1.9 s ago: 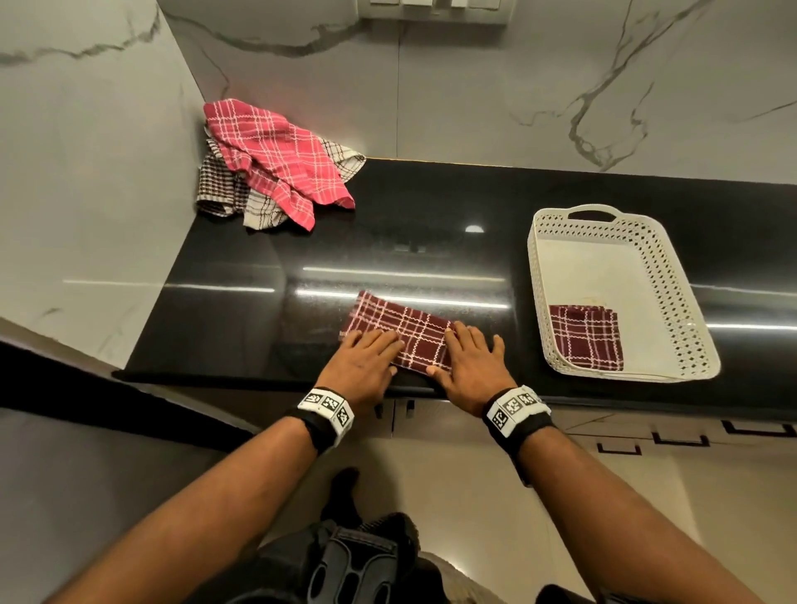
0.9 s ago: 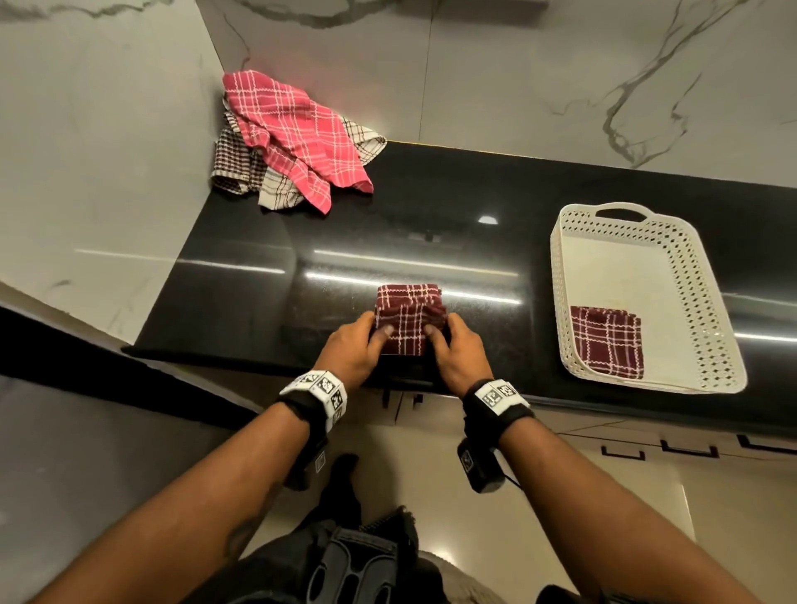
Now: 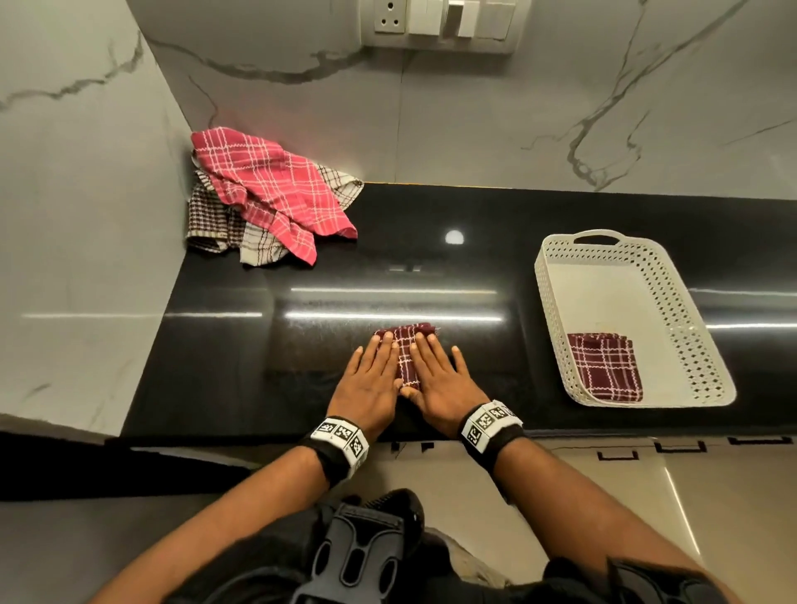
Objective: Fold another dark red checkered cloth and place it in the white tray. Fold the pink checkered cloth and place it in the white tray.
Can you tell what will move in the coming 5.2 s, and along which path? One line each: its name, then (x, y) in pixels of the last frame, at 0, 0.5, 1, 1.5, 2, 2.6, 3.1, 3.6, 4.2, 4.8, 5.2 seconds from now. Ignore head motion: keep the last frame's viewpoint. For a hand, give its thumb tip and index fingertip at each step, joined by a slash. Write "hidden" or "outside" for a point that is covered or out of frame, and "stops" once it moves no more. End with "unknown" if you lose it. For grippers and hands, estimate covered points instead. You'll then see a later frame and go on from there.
dark red checkered cloth: (406, 352) (411, 364) (543, 342) (596, 359) (594, 365) (607, 360) stops
pink checkered cloth: (271, 188) (271, 188) (271, 188) (271, 188) (271, 188) (276, 189) (269, 183) (332, 250) (334, 226) (349, 81) (342, 268)
left hand: (398, 379)/(395, 345) (400, 354)/(387, 331) (553, 326)/(543, 316) (601, 330)/(594, 322) (557, 301)/(556, 284) (281, 255)/(293, 240) (320, 223)/(316, 228) (313, 190)/(312, 186) (233, 129)/(244, 131) outside (124, 305)/(125, 301)
right hand: (404, 384)/(412, 345) (426, 373)/(433, 368) (576, 366)/(577, 339) (640, 366)/(634, 370) (614, 325)/(620, 307) (364, 335)/(368, 303) (358, 329)/(372, 297) (351, 215)/(343, 210) (451, 252)/(437, 247) outside (526, 301)/(516, 291)

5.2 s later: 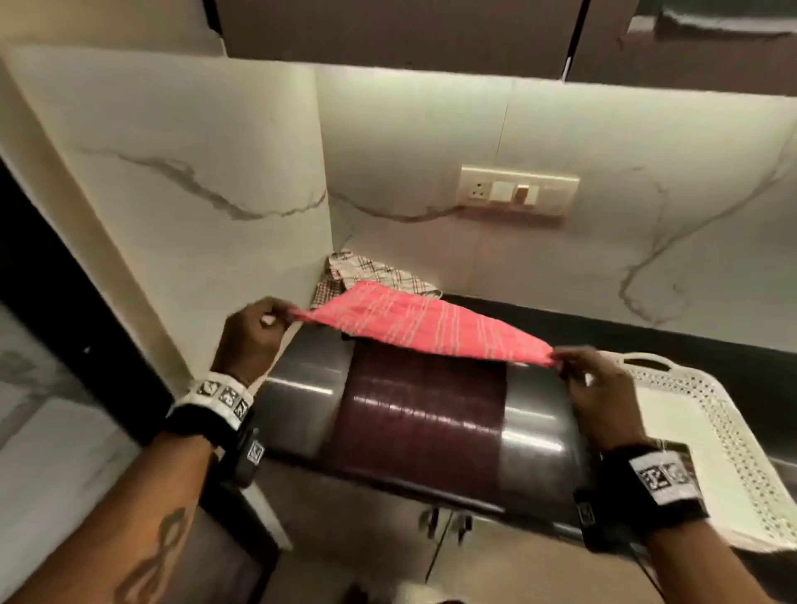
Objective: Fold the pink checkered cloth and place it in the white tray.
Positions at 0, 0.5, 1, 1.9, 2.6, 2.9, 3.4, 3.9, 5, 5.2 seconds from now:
pink checkered cloth: (423, 324) (418, 455) (421, 430) (419, 426) (419, 426) (419, 426) (419, 426) (420, 415) (448, 397) (450, 407)
left hand: (293, 320)/(300, 313) (275, 452)/(283, 453) (339, 368)/(338, 371) (407, 409)/(408, 383) (380, 432)/(376, 402) (386, 432)/(382, 400) (335, 448)/(331, 412) (351, 398)/(349, 397) (378, 483)/(383, 477) (381, 493)/(383, 485)
right hand: (556, 370)/(546, 358) (550, 493)/(542, 488) (524, 396)/(519, 396) (413, 410)/(425, 385) (454, 436)/(470, 410) (448, 439)/(465, 413) (494, 467)/(515, 442) (454, 401)/(467, 401) (502, 533)/(489, 509) (505, 531)/(500, 521)

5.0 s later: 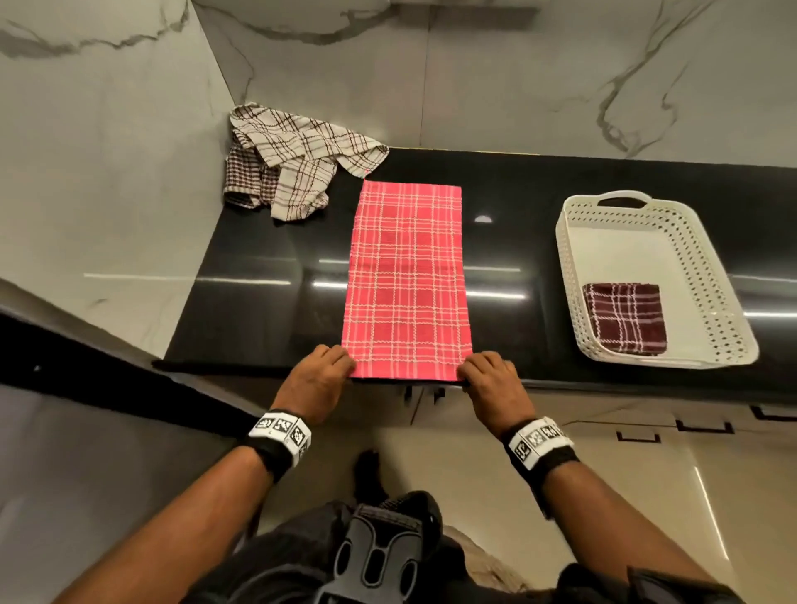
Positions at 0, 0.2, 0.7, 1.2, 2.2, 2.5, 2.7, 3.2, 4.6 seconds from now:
pink checkered cloth: (408, 276) (412, 288) (417, 334) (415, 315) (410, 309) (410, 309) (410, 309) (413, 336) (419, 320)
left hand: (345, 379)/(349, 372) (349, 390)/(350, 382) (348, 312)/(354, 300) (366, 258)/(369, 257) (385, 303)/(396, 276) (362, 333)/(366, 303) (399, 337)/(401, 309) (339, 400)/(367, 353) (412, 338)/(414, 312)
right hand: (475, 398)/(462, 381) (479, 398)/(473, 390) (492, 316)/(488, 312) (468, 263)/(465, 267) (421, 310)/(438, 276) (445, 336)/(468, 304) (425, 337)/(436, 299) (472, 397)/(455, 352) (420, 332)/(427, 300)

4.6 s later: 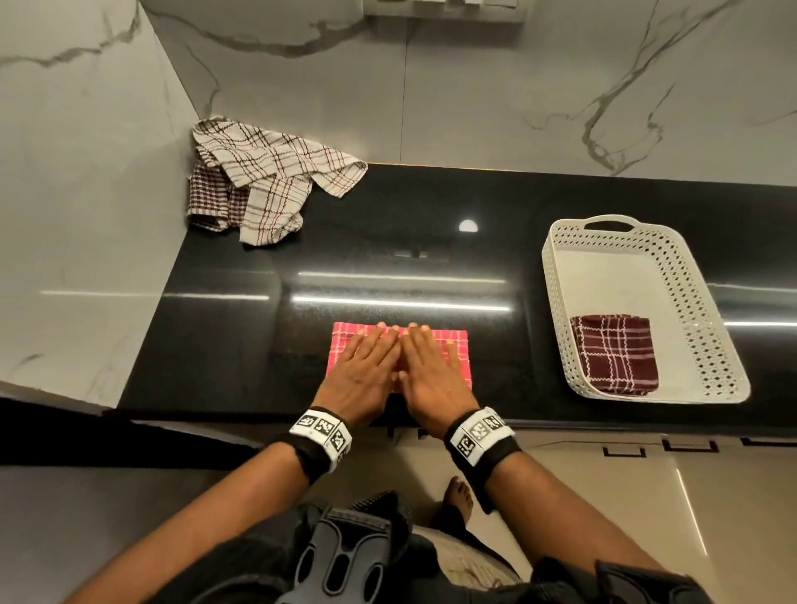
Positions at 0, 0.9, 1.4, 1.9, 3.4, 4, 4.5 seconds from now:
pink checkered cloth: (400, 354) (376, 366) (381, 374) (387, 341) (395, 371) (655, 323) (660, 358)
left hand: (392, 377)/(395, 346) (346, 398)/(363, 349) (345, 426)/(360, 392) (365, 332)/(352, 336) (393, 365)/(385, 359) (675, 303)/(665, 294) (676, 331)/(671, 322)
right hand: (401, 371)/(408, 334) (388, 418)/(400, 392) (404, 425)/(394, 391) (407, 342)/(413, 351) (419, 372)/(422, 367) (713, 339)/(720, 338) (730, 365)/(724, 370)

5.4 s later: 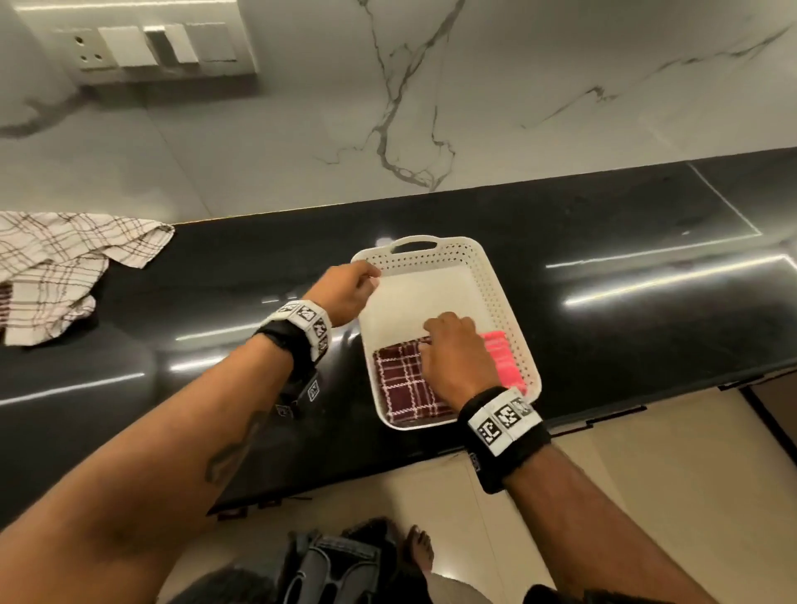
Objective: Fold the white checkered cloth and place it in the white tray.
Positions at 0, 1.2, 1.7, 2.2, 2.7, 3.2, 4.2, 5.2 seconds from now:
white checkered cloth: (65, 262) (51, 255) (70, 288) (80, 331) (116, 341) (113, 311) outside (179, 413)
left hand: (374, 280)/(379, 276) outside (38, 332)/(45, 317) outside (100, 327)/(123, 298) outside outside (5, 390)/(16, 387)
right hand: (424, 343)/(426, 334) (131, 403)/(138, 362) (106, 332)/(92, 325) (90, 331)/(82, 328) (112, 325)/(103, 321) (203, 297)/(192, 301) (198, 343)/(178, 340) (289, 320)/(283, 322)

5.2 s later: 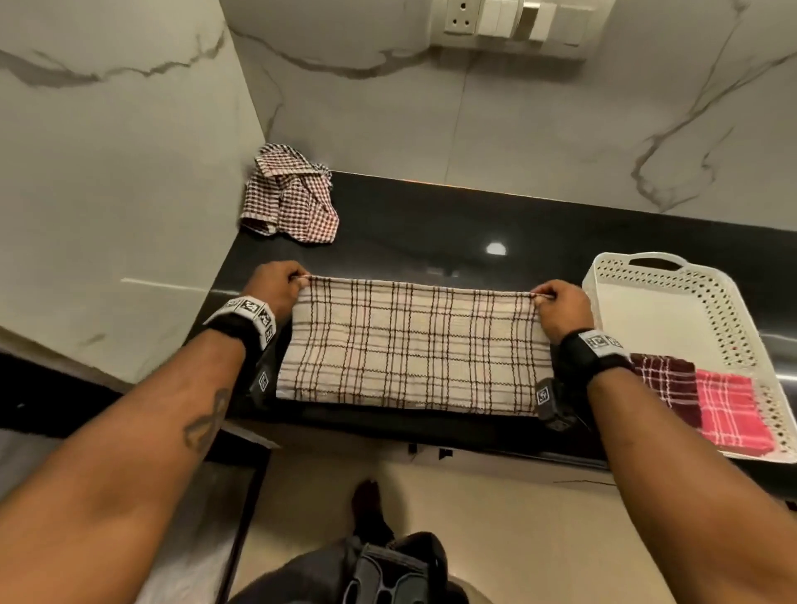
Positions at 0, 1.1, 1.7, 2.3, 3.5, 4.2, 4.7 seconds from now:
white checkered cloth: (417, 347) (414, 344) (414, 344) (414, 344) (406, 294) (417, 288) (421, 329)
left hand: (304, 282)/(309, 282) (404, 329)/(404, 295) (396, 347)/(397, 311) (401, 384)/(397, 344) (351, 347)/(352, 349) (359, 401)/(353, 376) (348, 441)/(349, 430)
right hand: (538, 299)/(530, 298) (406, 328)/(420, 294) (395, 346)/(403, 315) (405, 390)/(417, 352) (403, 264)/(422, 254) (430, 433)/(448, 391) (470, 456)/(470, 445)

